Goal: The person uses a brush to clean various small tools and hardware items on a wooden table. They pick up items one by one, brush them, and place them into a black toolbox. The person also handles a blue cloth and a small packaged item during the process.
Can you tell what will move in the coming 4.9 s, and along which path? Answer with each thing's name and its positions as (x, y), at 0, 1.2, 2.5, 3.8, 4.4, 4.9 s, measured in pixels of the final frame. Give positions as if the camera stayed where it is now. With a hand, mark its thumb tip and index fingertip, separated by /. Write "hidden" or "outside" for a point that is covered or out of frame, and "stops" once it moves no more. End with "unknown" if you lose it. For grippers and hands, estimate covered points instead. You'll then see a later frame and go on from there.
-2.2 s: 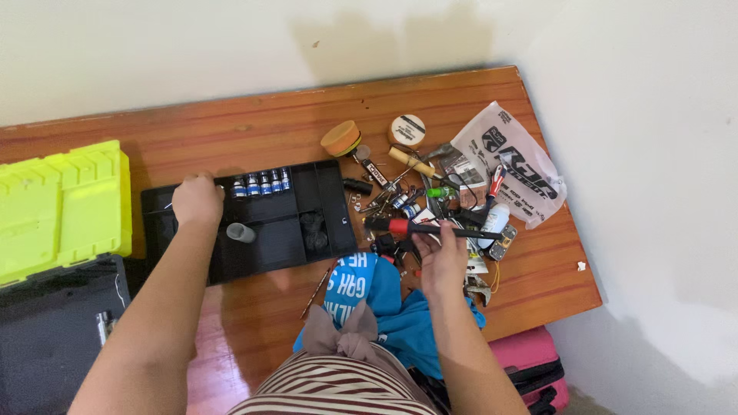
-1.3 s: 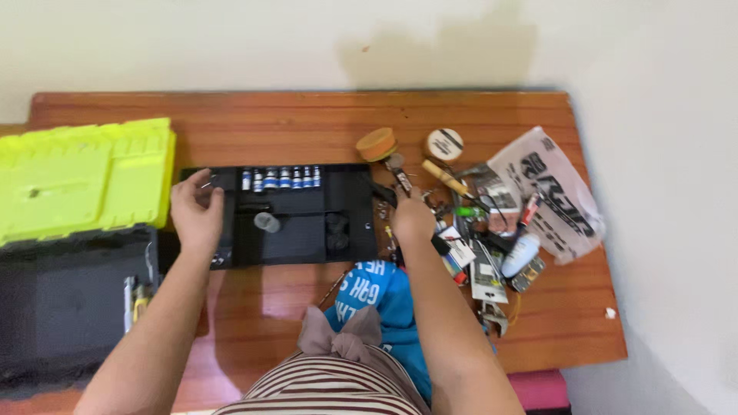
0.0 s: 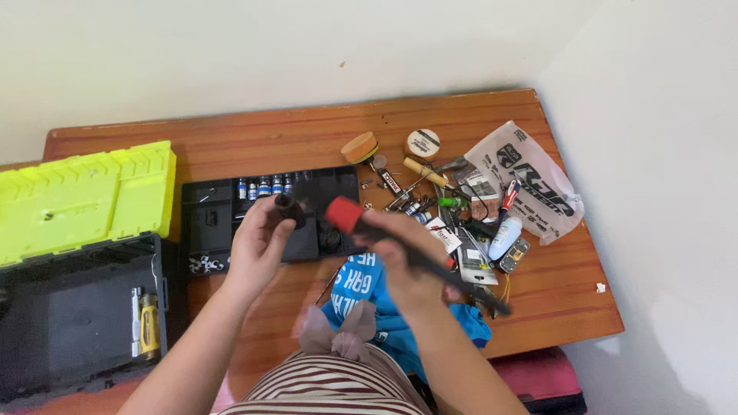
black brush with red collar: (398, 244) (383, 213) (350, 256) (414, 250) (443, 247) (457, 256)
black cylindrical socket: (288, 209) (276, 207) (266, 209) (251, 201) (281, 209) (283, 212)
left hand: (291, 223)/(291, 202) (286, 214)/(283, 192) (255, 206)/(268, 197) (253, 198)/(245, 191) (273, 216)/(265, 203) (269, 217)/(270, 210)
right hand: (380, 244)/(368, 226) (349, 198)/(347, 199) (321, 233)/(327, 237) (393, 239)/(390, 241) (428, 233)/(421, 236) (444, 241)/(436, 243)

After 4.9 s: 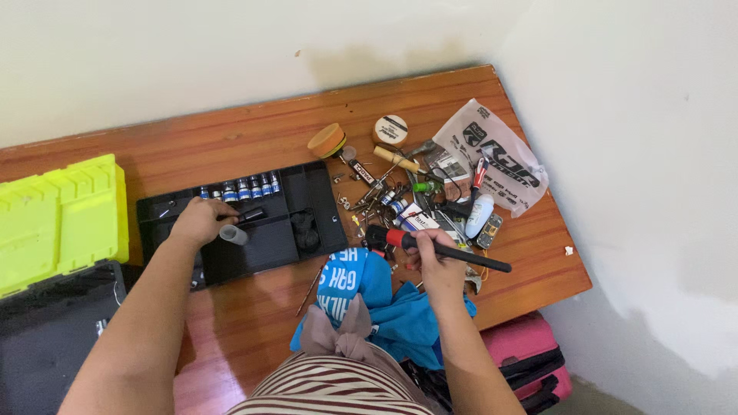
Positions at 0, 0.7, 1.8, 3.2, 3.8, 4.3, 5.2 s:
black brush with red collar: (436, 248) (489, 253) (489, 285) (350, 275) (433, 261) (466, 261) (509, 273)
small black case with white and red label: (362, 173) (362, 173) (360, 207) (286, 245) (283, 202) (286, 199) (293, 198)
left hand: (236, 223)/(236, 214) (313, 185)/(315, 168) (350, 199)/(361, 204) (293, 259)/(296, 236) (274, 198)/(267, 182) (283, 190)/(287, 177) (378, 244)/(380, 218)
right hand: (422, 234)/(414, 237) (479, 240)/(470, 231) (468, 277)/(471, 264) (332, 275)/(333, 267) (412, 254)/(411, 255) (449, 251)/(443, 249) (492, 260)/(482, 254)

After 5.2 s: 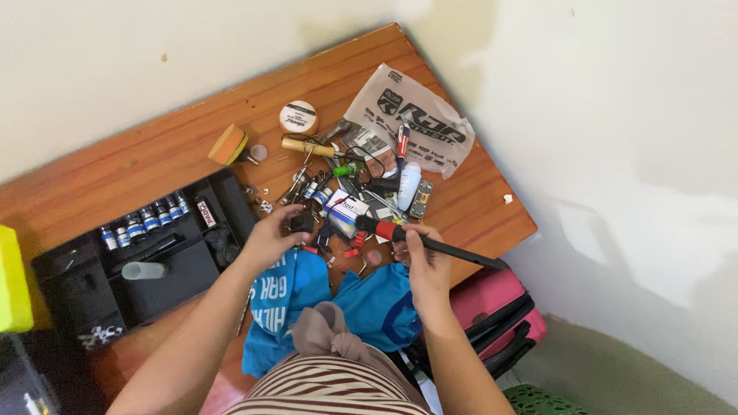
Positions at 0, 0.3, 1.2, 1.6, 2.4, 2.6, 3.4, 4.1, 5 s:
black brush with red collar: (429, 242) (366, 248) (235, 306) (268, 267) (237, 275) (259, 258) (218, 263) (224, 279) (195, 285)
black plug adapter: (301, 222) (267, 240) (164, 312) (175, 300) (159, 284) (162, 273) (145, 280) (135, 300) outside
left hand: (306, 240)/(303, 212) (272, 260)/(270, 228) (193, 318)/(173, 288) (196, 313)/(180, 280) (159, 295)/(170, 261) (153, 282)/(170, 264) (124, 272)/(145, 260) (170, 294)/(141, 276) outside
right hand: (409, 233)/(401, 229) (346, 245)/(344, 236) (207, 303)/(205, 295) (229, 276)/(229, 272) (212, 269)/(215, 268) (212, 264)/(211, 261) (194, 265)/(199, 261) (171, 290)/(177, 286) (158, 295)/(159, 296)

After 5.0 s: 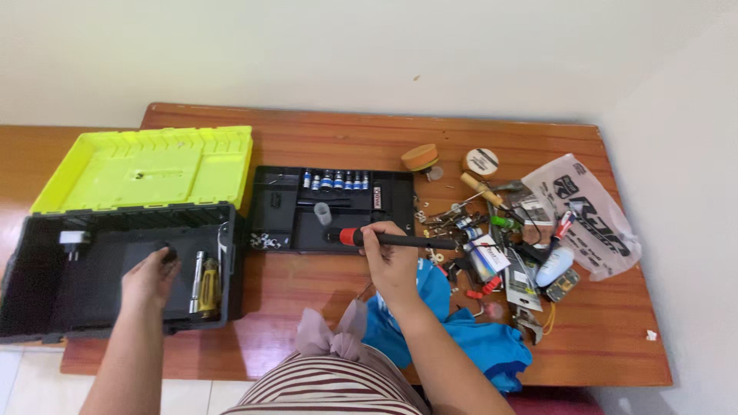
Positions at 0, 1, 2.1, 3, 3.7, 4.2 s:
black brush with red collar: (390, 239) (304, 243) (593, 319) (700, 395) (715, 414) (637, 305)
black plug adapter: (167, 255) (66, 258) hidden hidden hidden hidden
dark screwdriver shaft: (550, 246) (550, 246) (550, 246) (550, 246) (539, 249) (519, 238)
left hand: (163, 250)/(163, 252) (96, 265)/(71, 267) (449, 251)/(449, 242) (535, 268)/(541, 252) (531, 261)/(527, 252) (502, 246)/(507, 244)
right hand: (365, 232)/(363, 234) (283, 240)/(282, 240) (595, 305)/(585, 304) (680, 369)/(680, 371) (697, 386)/(690, 386) (624, 303)/(628, 303)

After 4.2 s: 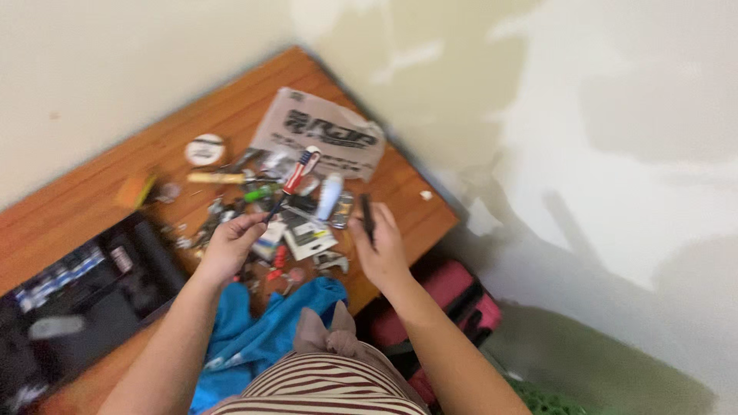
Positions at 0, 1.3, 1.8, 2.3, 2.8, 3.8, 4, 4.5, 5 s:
black brush with red collar: (367, 217) outside outside outside (23, 368) (4, 378) (3, 388) outside outside
stars-and-stripes screwdriver handle: (301, 171) hidden outside outside outside outside outside outside outside
dark screwdriver shaft: (276, 209) outside outside outside outside outside outside outside outside
left hand: (265, 227)/(274, 218) outside outside outside outside outside outside outside outside
right hand: (355, 223)/(361, 219) outside outside outside outside outside outside outside outside

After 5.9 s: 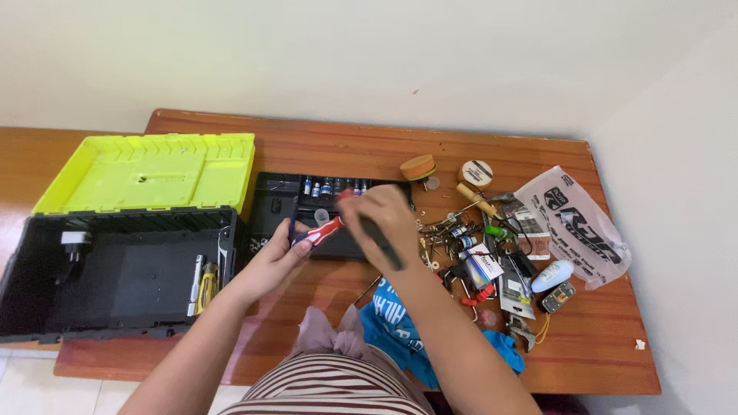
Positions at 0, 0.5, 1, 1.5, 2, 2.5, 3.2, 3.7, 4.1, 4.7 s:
black brush with red collar: (369, 227) (348, 247) (350, 251) (363, 250) (336, 254) (288, 258) (319, 259) (408, 244) (513, 281) (571, 316)
stars-and-stripes screwdriver handle: (319, 233) (298, 221) (302, 224) (215, 234) (184, 281) (183, 287) stops
dark screwdriver shaft: (292, 222) (278, 212) (274, 216) (194, 248) (167, 284) (171, 282) (176, 281) (181, 278) hidden hidden
left hand: (310, 242)/(311, 237) (300, 232)/(289, 219) (293, 237)/(279, 230) (215, 244)/(208, 250) (188, 287)/(168, 298) (183, 292)/(174, 294) (176, 299)/(169, 295) (173, 274)/(169, 271) (288, 239)/(280, 220) (407, 233)/(409, 217)
right hand: (346, 207)/(348, 210) (328, 225)/(328, 222) (315, 241)/(315, 240) (334, 234)/(332, 237) (304, 239)/(302, 243) (257, 251)/(257, 257) (291, 249)/(288, 253) (386, 222)/(373, 226) (490, 264)/(495, 258) (553, 301)/(553, 291)

